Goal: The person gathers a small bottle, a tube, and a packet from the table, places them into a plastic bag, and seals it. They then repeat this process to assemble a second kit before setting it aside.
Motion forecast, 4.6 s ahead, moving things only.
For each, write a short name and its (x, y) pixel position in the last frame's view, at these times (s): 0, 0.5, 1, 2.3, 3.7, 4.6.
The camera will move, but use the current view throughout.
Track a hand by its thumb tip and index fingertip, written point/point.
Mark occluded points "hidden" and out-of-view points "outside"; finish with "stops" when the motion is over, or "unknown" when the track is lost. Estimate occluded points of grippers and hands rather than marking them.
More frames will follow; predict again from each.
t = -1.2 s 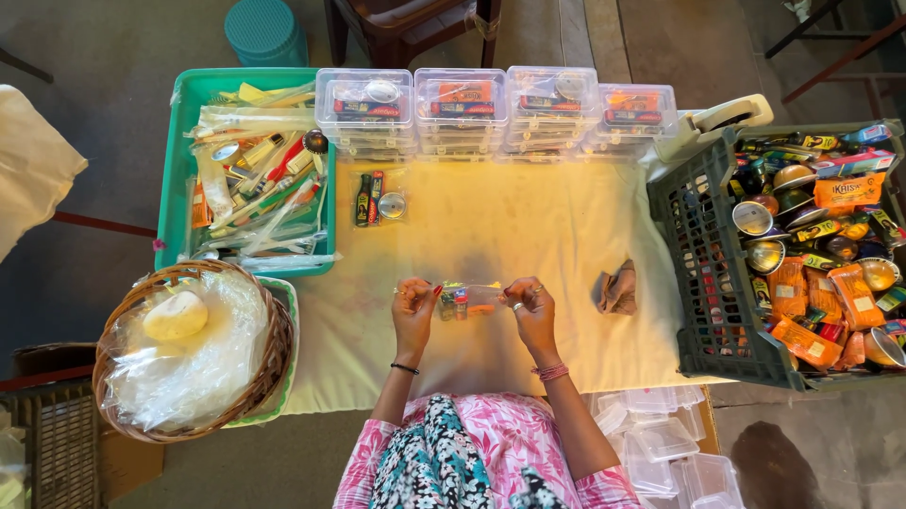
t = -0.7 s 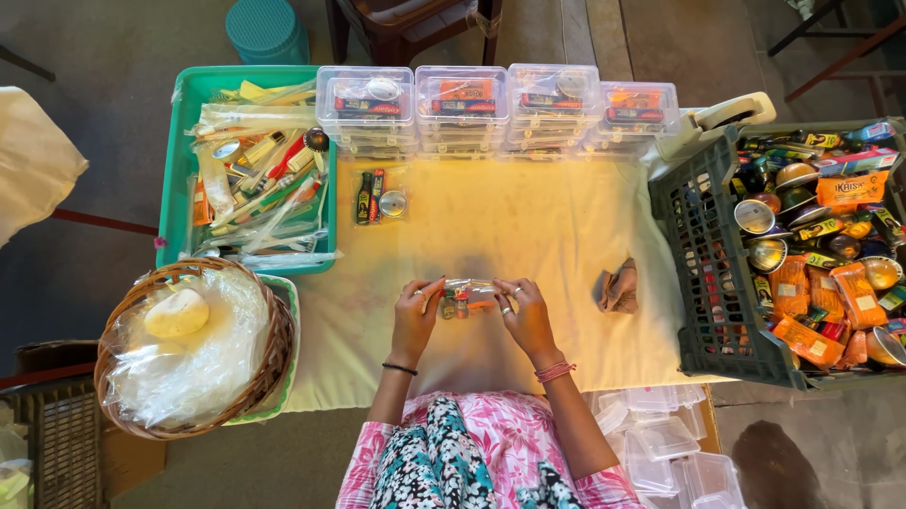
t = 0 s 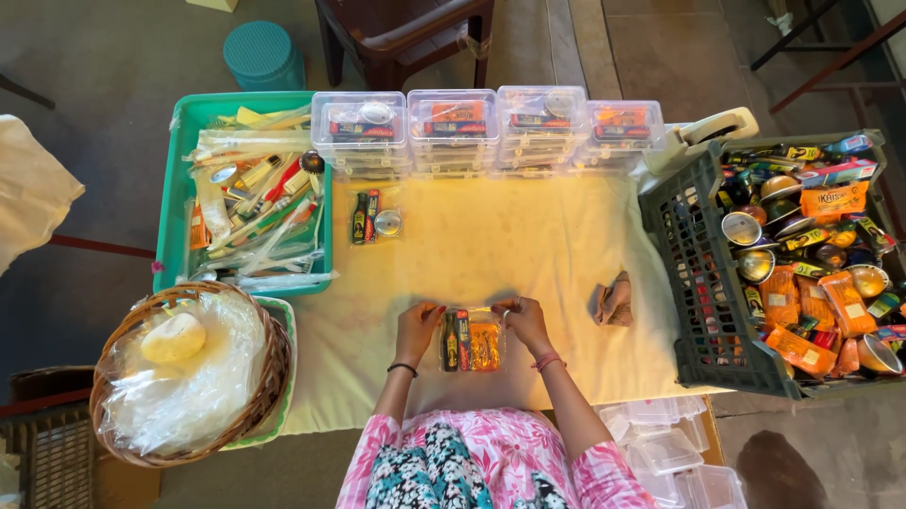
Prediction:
clear plastic bag with bottle, tube and orange packet: (471, 341) (462, 335) (461, 272) (444, 214) stops
small dark shiny steel bowl: (311, 163) (311, 163) (311, 163) (311, 163) (319, 174) (323, 228)
left hand: (441, 307)/(439, 309) (440, 307)/(431, 313) (448, 318)/(429, 295) (435, 293)/(430, 283) (325, 195)/(313, 170) (328, 239)/(320, 219)
right hand: (496, 308)/(496, 308) (464, 350)/(465, 312) (455, 307)/(447, 269) (496, 331)/(503, 299) stops

